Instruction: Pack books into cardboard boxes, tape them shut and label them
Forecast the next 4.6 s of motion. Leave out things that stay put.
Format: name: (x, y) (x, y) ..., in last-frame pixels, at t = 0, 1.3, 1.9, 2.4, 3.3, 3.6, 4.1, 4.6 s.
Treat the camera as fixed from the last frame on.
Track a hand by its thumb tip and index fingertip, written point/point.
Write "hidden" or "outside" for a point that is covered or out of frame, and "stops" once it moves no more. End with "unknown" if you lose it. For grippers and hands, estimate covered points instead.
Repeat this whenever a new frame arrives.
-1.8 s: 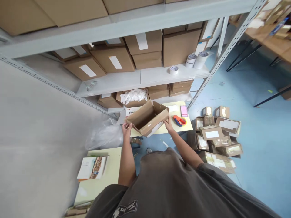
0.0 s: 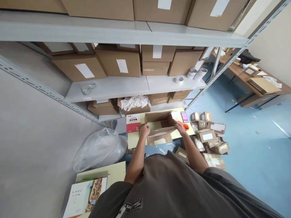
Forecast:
brown cardboard box: (160, 127) (160, 128) (159, 126) (158, 125) (165, 126) stops
orange and blue tape dispenser: (184, 126) (184, 126) (184, 126) (184, 126) (181, 125) (180, 125) (187, 121) (167, 124)
left hand: (148, 126)/(148, 126) (152, 130)/(150, 128) (153, 126)/(150, 119) (150, 121)/(142, 120) (153, 123)/(148, 119) (154, 122)/(148, 120) (153, 122)/(149, 120) (153, 124)/(151, 121)
right hand: (174, 124)/(172, 120) (169, 122)/(168, 117) (169, 126)/(174, 118) (169, 126)/(170, 120) (183, 129)/(182, 127) (180, 129)/(181, 127) (187, 123)/(187, 124) (168, 125)/(169, 127)

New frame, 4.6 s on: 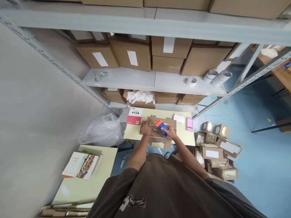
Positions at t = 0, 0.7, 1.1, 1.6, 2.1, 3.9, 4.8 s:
orange and blue tape dispenser: (161, 127) (162, 128) (162, 127) (162, 126) (161, 125) (159, 125) (193, 129)
left hand: (149, 122)/(148, 119) (154, 128)/(151, 122) (147, 122)/(149, 120) (144, 119)/(145, 122) (144, 122)/(145, 125) (149, 123)/(150, 124) (148, 122)/(149, 123)
right hand: (161, 128)/(163, 130) (162, 129)/(164, 131) (161, 128)/(164, 130) (162, 125)/(167, 128) (162, 125)/(167, 127) (158, 125)/(164, 125) (191, 123)/(194, 121)

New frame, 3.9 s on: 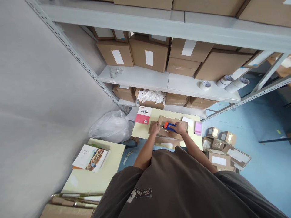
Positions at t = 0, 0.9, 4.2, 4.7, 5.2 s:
brown cardboard box: (168, 131) (168, 131) (167, 121) (170, 119) (170, 121)
orange and blue tape dispenser: (170, 127) (204, 133) (196, 139) stops
left hand: (159, 123)/(159, 124) (158, 123)/(158, 123) (158, 124)/(154, 120) (159, 129)/(155, 121) (152, 122)/(148, 115)
right hand: (169, 126)/(174, 127) (202, 127)/(205, 126) unknown

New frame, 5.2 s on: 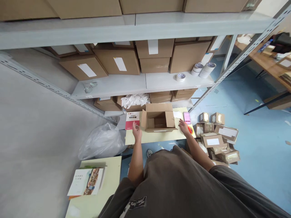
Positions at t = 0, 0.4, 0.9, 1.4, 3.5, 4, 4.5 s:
left hand: (141, 126)/(136, 120) (153, 127)/(151, 119) (155, 132)/(150, 125) (154, 131)/(146, 122) (127, 123)/(128, 121) (128, 124)/(128, 124) (124, 125)/(123, 125)
right hand: (178, 124)/(178, 119) (160, 121)/(158, 116) (167, 126)/(165, 118) (170, 132)/(173, 119) unknown

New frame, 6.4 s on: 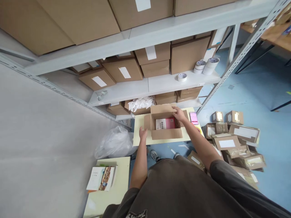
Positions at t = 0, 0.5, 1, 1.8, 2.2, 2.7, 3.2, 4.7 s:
brown cardboard box: (165, 122) (165, 122) (165, 121) (163, 119) (159, 121) (158, 122) (157, 121) (158, 124)
orange and blue tape dispenser: (193, 130) (193, 130) (193, 130) (193, 130) (193, 130) (193, 130) (193, 127) (154, 121)
left hand: (149, 127)/(144, 125) (153, 122)/(151, 121) (153, 137)/(154, 127) (154, 121)/(151, 114) (146, 110)/(148, 113) (148, 119)/(144, 116) (149, 119)/(143, 115) (147, 121)/(143, 118)
right hand: (173, 113)/(171, 107) (188, 124)/(193, 119) (181, 133)/(175, 124) (175, 125)/(178, 120) (170, 127)/(174, 121) (176, 124)/(178, 118) (193, 133)/(193, 128) (155, 122)/(159, 122)

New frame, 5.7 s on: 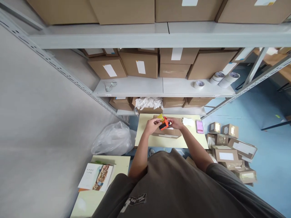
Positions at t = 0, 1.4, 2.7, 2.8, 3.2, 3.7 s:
left hand: (162, 123)/(162, 121) (158, 118)/(161, 118) (147, 117)/(147, 120) (148, 119)/(147, 121) (153, 122)/(152, 124) (153, 122)/(151, 123)
right hand: (165, 128)/(167, 125) (165, 126)/(165, 121) (168, 123)/(174, 124) stops

